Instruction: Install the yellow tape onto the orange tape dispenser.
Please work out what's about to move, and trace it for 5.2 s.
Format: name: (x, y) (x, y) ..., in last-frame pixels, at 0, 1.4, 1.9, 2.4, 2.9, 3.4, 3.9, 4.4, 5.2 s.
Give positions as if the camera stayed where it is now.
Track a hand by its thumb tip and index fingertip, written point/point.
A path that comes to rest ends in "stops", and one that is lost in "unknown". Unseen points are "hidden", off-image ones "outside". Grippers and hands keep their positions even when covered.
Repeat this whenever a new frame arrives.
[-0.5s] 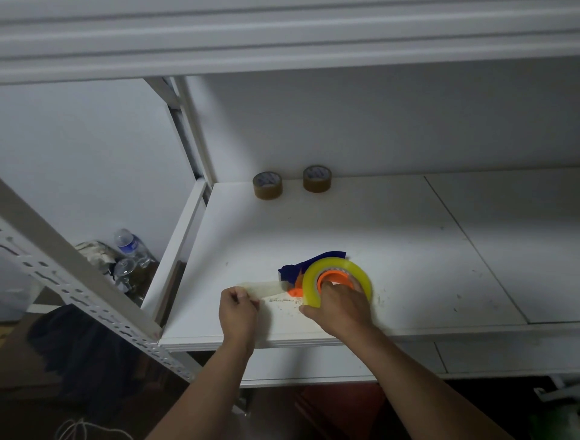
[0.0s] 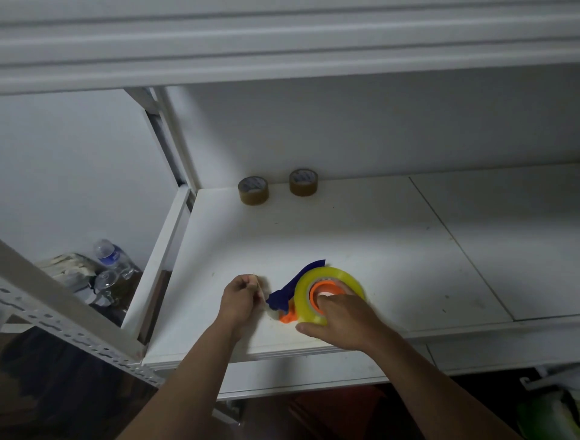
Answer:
orange and blue tape dispenser with yellow tape roll: (323, 294) (323, 301) (325, 300) (325, 301) (321, 299) (306, 285) (277, 298) (303, 291) outside
left hand: (251, 288)/(260, 287) (298, 293)/(291, 292) (293, 293)/(306, 290) (292, 291)/(285, 303) (287, 287)/(286, 301) (273, 282)/(288, 285) (273, 293)/(272, 279) (295, 292)/(299, 284) outside/(574, 371)
right hand: (300, 323)/(317, 309) (311, 310)/(324, 316) (310, 308)/(322, 316) (311, 310)/(322, 314) (347, 274)/(351, 264) (337, 257)/(327, 258) (289, 258)/(282, 245) (319, 278)/(314, 276) outside

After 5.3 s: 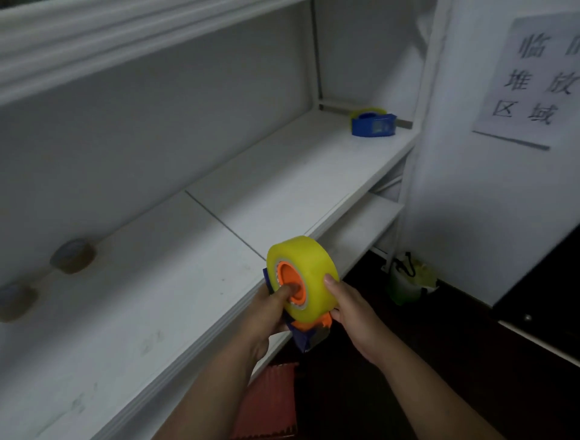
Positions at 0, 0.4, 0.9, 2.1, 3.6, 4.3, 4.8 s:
orange and blue tape dispenser with yellow tape roll: (302, 284) (327, 272) (354, 242) (409, 146) (349, 131) stops
left hand: (295, 288)/(296, 281) (323, 275)/(326, 267) (353, 247)/(349, 243) (405, 158)/(397, 155) (346, 131)/(339, 146) (346, 142)/(336, 151) (348, 138)/(337, 149)
right hand: (324, 280)/(304, 282) (341, 271)/(328, 271) (365, 241)/(359, 239) (426, 131)/(414, 141) (358, 124)/(356, 129) (360, 131)/(357, 138) (362, 136)/(360, 128)

